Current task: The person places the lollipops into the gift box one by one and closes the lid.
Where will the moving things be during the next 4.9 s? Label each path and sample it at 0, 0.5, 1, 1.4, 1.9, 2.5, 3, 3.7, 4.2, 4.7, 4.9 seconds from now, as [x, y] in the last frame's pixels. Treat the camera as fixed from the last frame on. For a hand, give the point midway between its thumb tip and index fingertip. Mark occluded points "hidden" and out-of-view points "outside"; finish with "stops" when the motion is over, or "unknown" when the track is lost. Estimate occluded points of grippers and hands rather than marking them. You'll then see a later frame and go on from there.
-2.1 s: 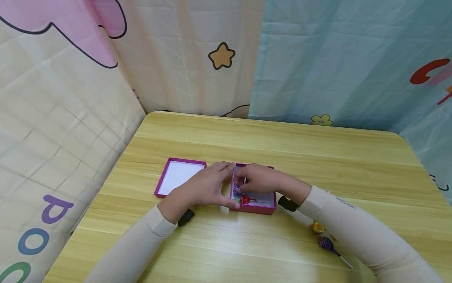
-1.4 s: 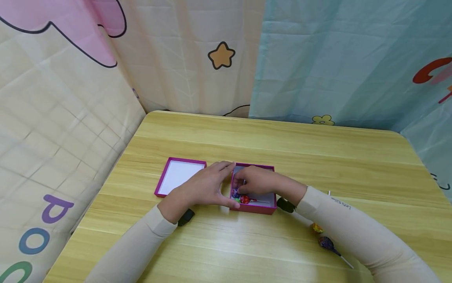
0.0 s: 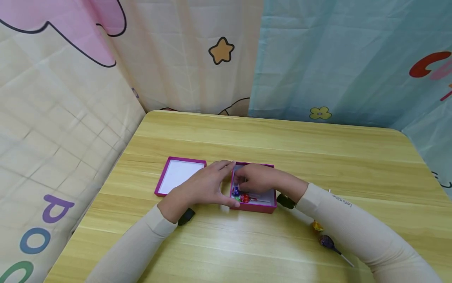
purple lollipop: [328, 242] [328, 242] [328, 242] [328, 242] [328, 242] [328, 242] [328, 242] [327, 243] [327, 243] [327, 237] [325, 233]
right hand: [236, 189] [243, 181] [261, 176] [282, 187] [300, 205] [318, 225] [329, 238] [326, 247] [325, 247] [325, 242] [324, 238]

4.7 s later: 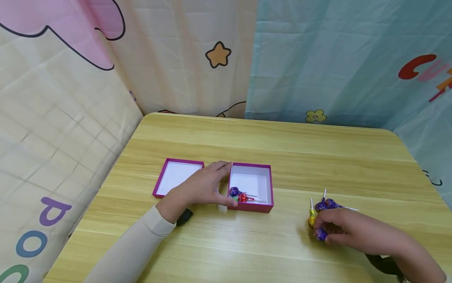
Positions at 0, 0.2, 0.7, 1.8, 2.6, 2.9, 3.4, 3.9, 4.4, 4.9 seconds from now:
purple lollipop: [321, 234] [319, 230] [311, 220] [286, 195] [267, 178] [261, 172] [250, 174] [244, 180] [242, 182] [243, 184]
right hand: [320, 240] [318, 235] [311, 225] [285, 199] [266, 180] [259, 175] [248, 177] [242, 181] [240, 183] [241, 185]

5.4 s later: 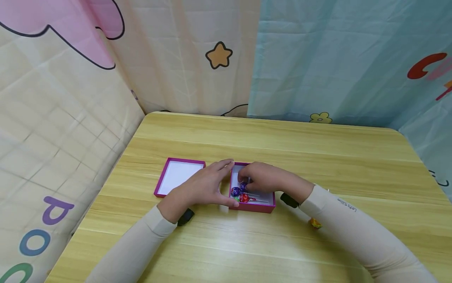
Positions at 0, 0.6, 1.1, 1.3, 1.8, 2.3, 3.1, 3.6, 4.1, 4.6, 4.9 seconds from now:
right hand: [240, 187] [241, 186] [246, 179] [251, 179] [276, 184] [294, 197] [308, 222] [309, 225] [308, 227] [305, 226] [305, 225]

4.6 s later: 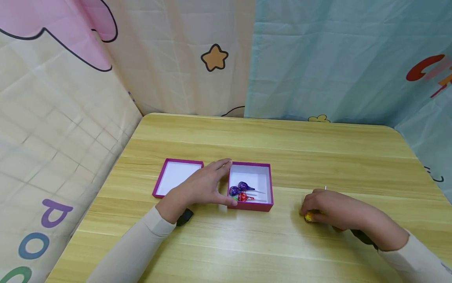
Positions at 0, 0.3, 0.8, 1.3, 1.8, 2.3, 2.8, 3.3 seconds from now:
yellow lollipop: [309, 217] [308, 216] [304, 212] [296, 205] [290, 197] [279, 185] [265, 175] hidden
right hand: [304, 221] [304, 220] [301, 215] [296, 208] [290, 201] [278, 189] [263, 178] unknown

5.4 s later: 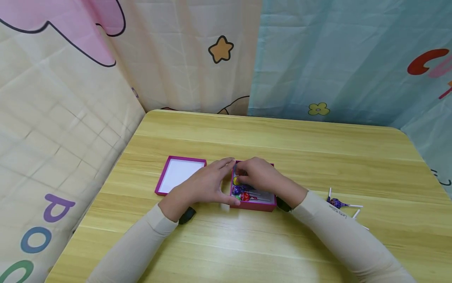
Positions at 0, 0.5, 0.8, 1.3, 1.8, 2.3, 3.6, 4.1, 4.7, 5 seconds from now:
right hand: [235, 180] [235, 180] [239, 178] [241, 179] [238, 176] [238, 181] [262, 176] [294, 182] [313, 199] [319, 211]

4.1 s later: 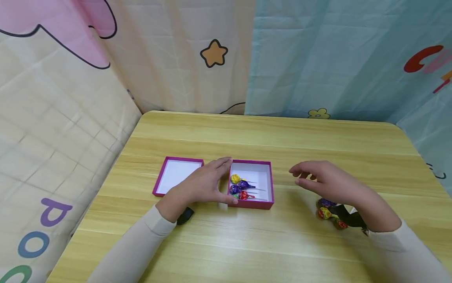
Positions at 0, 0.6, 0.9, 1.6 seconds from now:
right hand: [291, 179] [310, 197] [316, 208] unknown

